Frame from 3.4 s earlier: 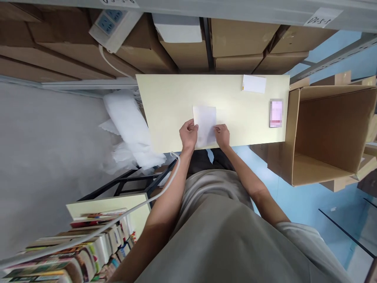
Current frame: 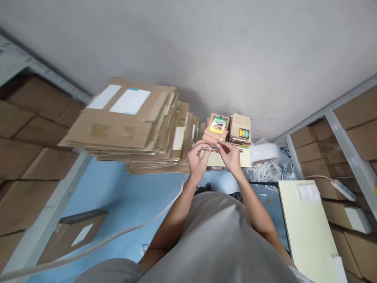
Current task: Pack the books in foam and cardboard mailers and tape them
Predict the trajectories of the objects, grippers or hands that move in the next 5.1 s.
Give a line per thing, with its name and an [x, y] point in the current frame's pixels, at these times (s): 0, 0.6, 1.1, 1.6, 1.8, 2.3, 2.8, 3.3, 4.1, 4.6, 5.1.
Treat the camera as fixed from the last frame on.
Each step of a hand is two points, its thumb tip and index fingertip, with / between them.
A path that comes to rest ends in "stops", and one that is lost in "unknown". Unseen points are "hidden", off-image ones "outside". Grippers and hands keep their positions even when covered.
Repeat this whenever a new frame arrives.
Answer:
small cardboard mailer box: hidden hidden hidden [148, 139] [159, 131] [175, 130] [276, 158] [332, 221] [333, 233] stops
left hand: [210, 147]/[211, 151] [136, 153]/[143, 148] [133, 157]/[134, 152] [141, 147]/[123, 149] [133, 145]/[132, 146] [131, 144]/[127, 143] [265, 133]/[259, 120] [335, 196]/[325, 190] [321, 212]/[322, 209] [321, 218]/[323, 215] [319, 219]/[322, 216]
right hand: [215, 144]/[213, 144] [143, 135]/[152, 142] [139, 135]/[148, 141] [140, 139]/[154, 149] [153, 141]/[167, 150] [201, 151]/[205, 151] [301, 201]/[296, 199] [342, 251]/[337, 246] [347, 264]/[346, 264] [341, 260]/[338, 257] [352, 256]/[343, 258]

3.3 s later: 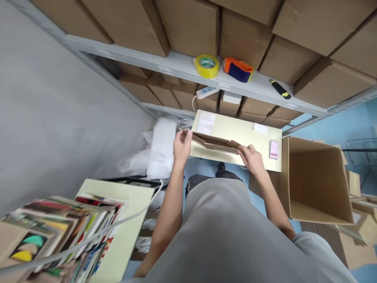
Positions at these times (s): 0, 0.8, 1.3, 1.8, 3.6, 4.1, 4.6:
small cardboard mailer box: [216, 144] [243, 118] [243, 122] [244, 123] [240, 127] stops
left hand: [191, 130]/[188, 130] [217, 133]/[218, 127] [220, 139]/[221, 132] [220, 141]/[221, 133] [222, 133]/[219, 130] [222, 131]/[224, 133] unknown
right hand: [238, 151]/[237, 148] [253, 137]/[255, 134] [251, 141]/[250, 139] [251, 129]/[251, 135] [250, 138]/[252, 137] [250, 136]/[242, 137] unknown

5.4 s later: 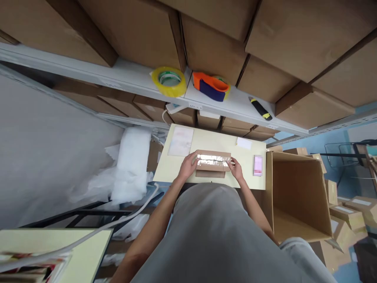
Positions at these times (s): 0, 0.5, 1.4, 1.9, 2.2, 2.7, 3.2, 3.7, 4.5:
small cardboard mailer box: [212, 163] [204, 174] stops
orange and blue tape dispenser: [211, 86] [211, 86] [216, 129] [222, 158] [216, 166] [217, 168] [217, 172] [221, 161] [220, 156]
left hand: [199, 158]/[198, 151] [201, 139]/[202, 141] [203, 152]/[202, 150] [214, 172]/[214, 168] [207, 167]/[206, 157] [208, 169]/[206, 165] [209, 164]/[207, 165] [199, 156]/[198, 159] [192, 153]/[192, 157]
right hand: [227, 159]/[230, 157] [222, 148]/[225, 139] [213, 138]/[214, 130] [215, 168]/[211, 161] [214, 177]/[213, 164] [217, 182]/[219, 176] [217, 180]/[222, 177] [220, 169]/[232, 168] [217, 162]/[230, 162]

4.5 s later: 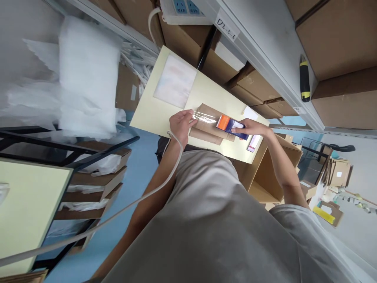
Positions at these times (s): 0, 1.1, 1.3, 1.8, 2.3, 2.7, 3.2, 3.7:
small cardboard mailer box: [210, 126] [217, 130] [218, 130] [221, 132] [221, 132] [218, 132] stops
orange and blue tape dispenser: [232, 127] [231, 131] [245, 135] [255, 144] [244, 138] [240, 137] [245, 140] [245, 140]
left hand: [195, 109]/[192, 114] [215, 115]/[215, 111] [213, 115]/[214, 111] [216, 117]/[214, 111] [216, 117]/[214, 112] [211, 122]/[206, 106] [211, 123]/[199, 111] [202, 120]/[200, 114]
right hand: [228, 134]/[239, 136] [224, 137]/[234, 139] [240, 142]/[249, 146] [248, 148]/[255, 150] [239, 139]/[243, 138] [238, 141]/[241, 137] [226, 132]/[232, 132] [237, 139]/[232, 135]

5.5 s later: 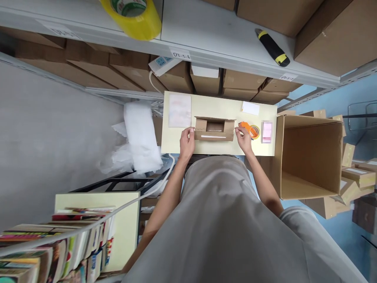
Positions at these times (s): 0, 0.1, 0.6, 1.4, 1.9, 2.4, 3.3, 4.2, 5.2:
foam-wrapped book: [180, 111] [180, 111] [180, 111] [180, 111] [180, 111] [180, 110] [212, 112] [209, 126] [213, 130]
right hand: [235, 128]/[232, 130] [233, 126]/[230, 126] [222, 129]/[225, 113] [228, 134]/[233, 124] [232, 129]/[237, 121] [234, 134]/[238, 127] [222, 117]/[212, 113] [220, 125]/[213, 124] [232, 129]/[232, 124]

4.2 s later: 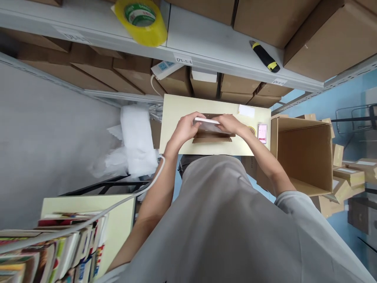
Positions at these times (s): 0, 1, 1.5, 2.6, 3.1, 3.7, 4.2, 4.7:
orange and blue tape dispenser: [251, 131] [251, 131] [251, 131] [251, 131] [251, 131] [251, 131] [245, 130] [238, 120]
left hand: [200, 123]/[205, 119] [193, 132]/[191, 122] [201, 134]/[194, 118] [199, 130]/[197, 131] [201, 128]/[201, 123] [200, 128]/[201, 124] [209, 124]/[210, 119] [226, 133]/[225, 130]
right hand: [218, 125]/[212, 124] [230, 129]/[230, 125] [225, 136]/[226, 129] [227, 130]/[227, 132] [227, 129]/[226, 131] [231, 129]/[228, 126] [240, 134]/[242, 132] [236, 127]/[234, 122]

